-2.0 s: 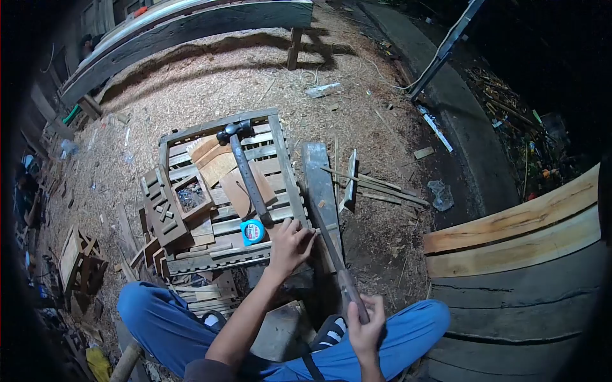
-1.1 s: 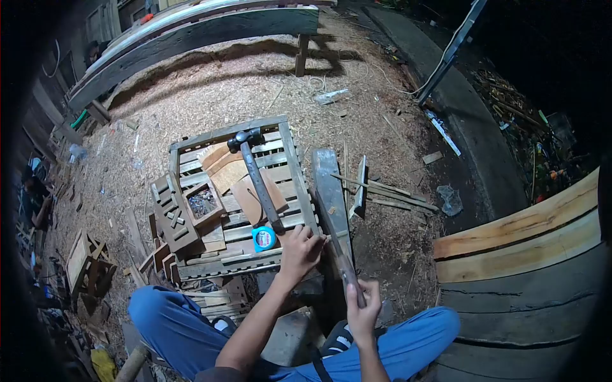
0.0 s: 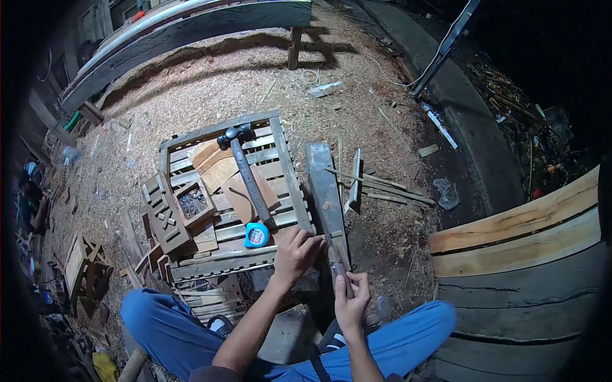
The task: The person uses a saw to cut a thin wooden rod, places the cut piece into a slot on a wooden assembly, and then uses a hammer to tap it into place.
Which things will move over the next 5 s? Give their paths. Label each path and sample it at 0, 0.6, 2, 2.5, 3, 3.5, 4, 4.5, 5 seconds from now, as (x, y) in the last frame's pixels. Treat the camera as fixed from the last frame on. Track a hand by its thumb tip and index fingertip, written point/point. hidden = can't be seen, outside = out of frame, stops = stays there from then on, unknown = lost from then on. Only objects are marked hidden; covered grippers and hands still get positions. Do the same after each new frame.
hand saw with brown handle: (331, 244) (331, 245) (336, 255) (333, 250) (335, 261) (333, 262) (329, 245) stops
left hand: (320, 243)/(318, 241) (310, 252)/(315, 237) (319, 243)/(318, 234) (314, 245)/(317, 234) stops
right hand: (340, 277)/(346, 275) (340, 283)/(347, 282) (346, 283)/(353, 283) (341, 278)/(348, 277) (343, 289)/(349, 289) (344, 296)/(351, 295) (338, 277)/(346, 277) (340, 277)/(348, 277) (339, 280)/(348, 283)

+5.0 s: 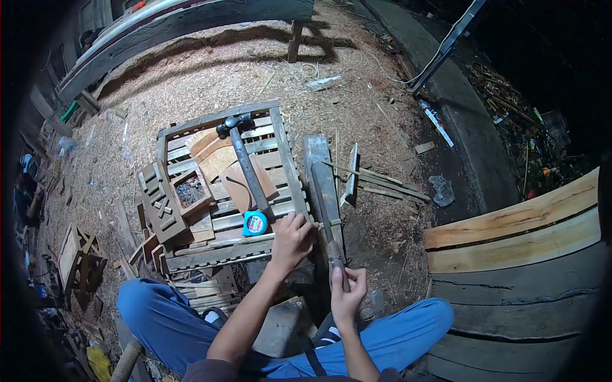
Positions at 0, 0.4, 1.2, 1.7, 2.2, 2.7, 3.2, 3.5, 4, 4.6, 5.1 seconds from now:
hand saw with brown handle: (330, 237) (331, 244) (335, 256) (332, 243) (334, 249) (339, 259) (342, 263) (335, 247) (342, 266) (354, 236) (254, 199)
long thin wooden rod: (270, 237) (270, 237) (270, 236) (270, 236) (270, 237) (272, 241) (272, 243) (272, 242) (273, 242) (258, 245) (134, 259)
left hand: (312, 237)/(313, 227) (310, 235)/(311, 224) (311, 235)/(314, 226) (311, 237)/(314, 226) (310, 234)/(310, 226) (314, 234)/(311, 230) (315, 234)/(312, 231) (313, 241)/(312, 233) (316, 238)/(312, 234) (308, 235)/(310, 229) (175, 238)/(169, 234)
right hand: (337, 271)/(345, 274) (340, 280)/(348, 283) (344, 289)/(352, 292) (340, 275)/(348, 278) (344, 284)/(350, 287) (348, 289)/(356, 292) (353, 292)/(360, 295) (344, 272)/(349, 276) (354, 297)/(360, 299) (362, 286)/(372, 285) (260, 239)/(269, 230)

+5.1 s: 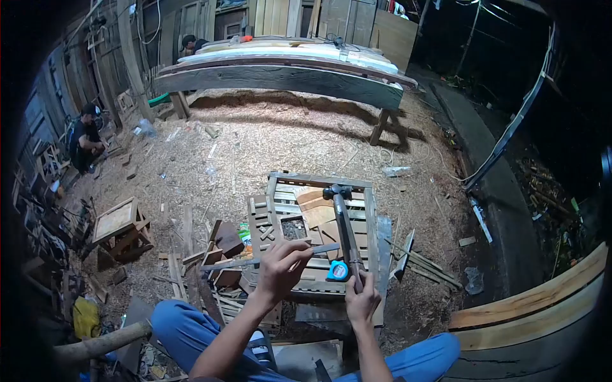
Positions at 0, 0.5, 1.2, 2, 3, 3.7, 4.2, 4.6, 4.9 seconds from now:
hand saw with brown handle: (351, 250) (333, 234) (333, 222) stops
long thin wooden rod: (263, 260) (266, 243) (248, 239) (235, 233) (246, 229) (247, 228) (246, 225) (241, 227) (239, 228)
left hand: (309, 256)/(308, 252) (307, 246)/(311, 235) (300, 239)/(302, 229) (280, 237)/(286, 223) (289, 229)/(297, 219) (290, 225)/(296, 216) (294, 229)/(299, 216) (294, 238)/(293, 230) (292, 244)/(288, 237)
right hand: (353, 277)/(360, 273) (347, 268)/(352, 257) (323, 236)/(317, 223) (299, 235)/(295, 223) (313, 227)/(308, 219) (313, 225)/(308, 216) (312, 226)/(308, 218) (305, 241)/(302, 232) (303, 249)/(297, 239)

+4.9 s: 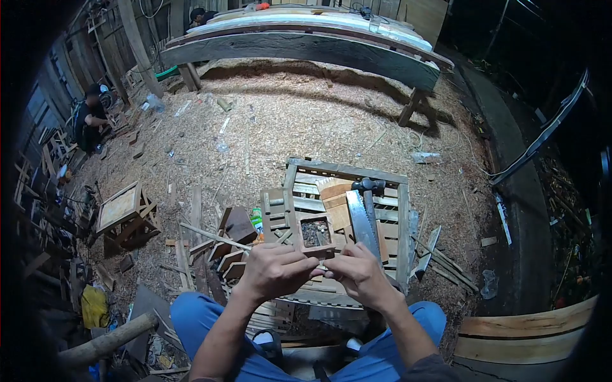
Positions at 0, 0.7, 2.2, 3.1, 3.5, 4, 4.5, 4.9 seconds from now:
long thin wooden rod: (249, 248) (253, 245) (276, 225) (346, 210) (337, 209) (331, 215) stops
short wooden rod piece: (327, 270) (328, 262) (343, 264) (337, 240) (347, 253) (337, 259) (340, 271) (339, 274)
left hand: (317, 270)/(312, 262) (319, 260)/(315, 251) (319, 269)/(340, 261) (330, 256)/(340, 240) (342, 264)/(348, 248) (332, 264)/(332, 253) (331, 282)/(334, 273) (335, 286)/(338, 276)
right hand: (329, 275)/(323, 264) (330, 269)/(326, 260) (351, 272)/(348, 267) (352, 251)/(355, 251) (352, 260)/(354, 248) (337, 267)/(347, 255) (336, 281)/(343, 264) (332, 284)/(339, 271)

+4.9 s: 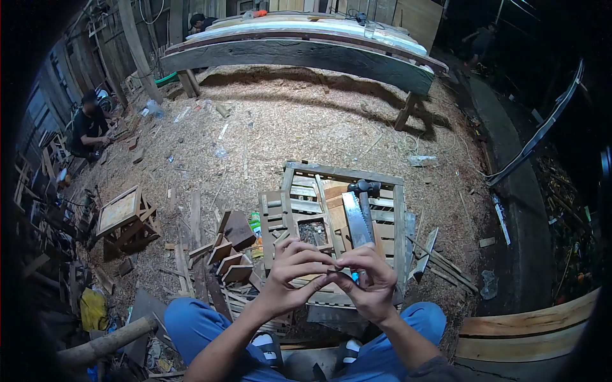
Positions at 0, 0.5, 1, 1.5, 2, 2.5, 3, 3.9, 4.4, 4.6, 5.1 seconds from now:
ball-peen hammer: (367, 215) (367, 215) (367, 215) (367, 215) (366, 212) (370, 213) (395, 229) (351, 295) (350, 304) (341, 307) (347, 303)
short wooden rod piece: (335, 268) (334, 255) (331, 245) (333, 241) (335, 241) (336, 245) (333, 257) (318, 292) stops
left hand: (331, 281)/(333, 271) (320, 263)/(320, 257) (322, 251)/(322, 238) (329, 255)/(337, 246) (331, 253)/(337, 240) (334, 251)/(337, 242) (332, 264)/(332, 258) (317, 299)/(316, 291) stops
right hand: (327, 278)/(334, 265) (341, 260)/(348, 252) (339, 251)/(342, 246) (368, 238)/(373, 226) (364, 237)/(374, 225) (366, 230)/(378, 215) (381, 246)/(394, 224) (350, 301)/(354, 287) (347, 310)/(350, 297) (344, 313)/(345, 297) (347, 309)/(347, 292)

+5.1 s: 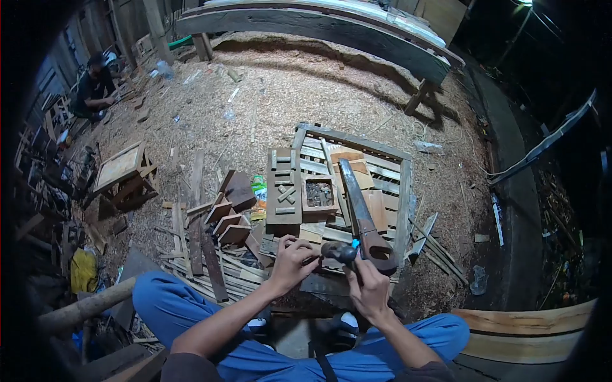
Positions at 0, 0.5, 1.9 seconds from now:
ball-peen hammer: (351, 264) (356, 265) (363, 247)
right hand: (349, 272)/(351, 253) (349, 273)/(355, 253) (358, 253)/(369, 233)

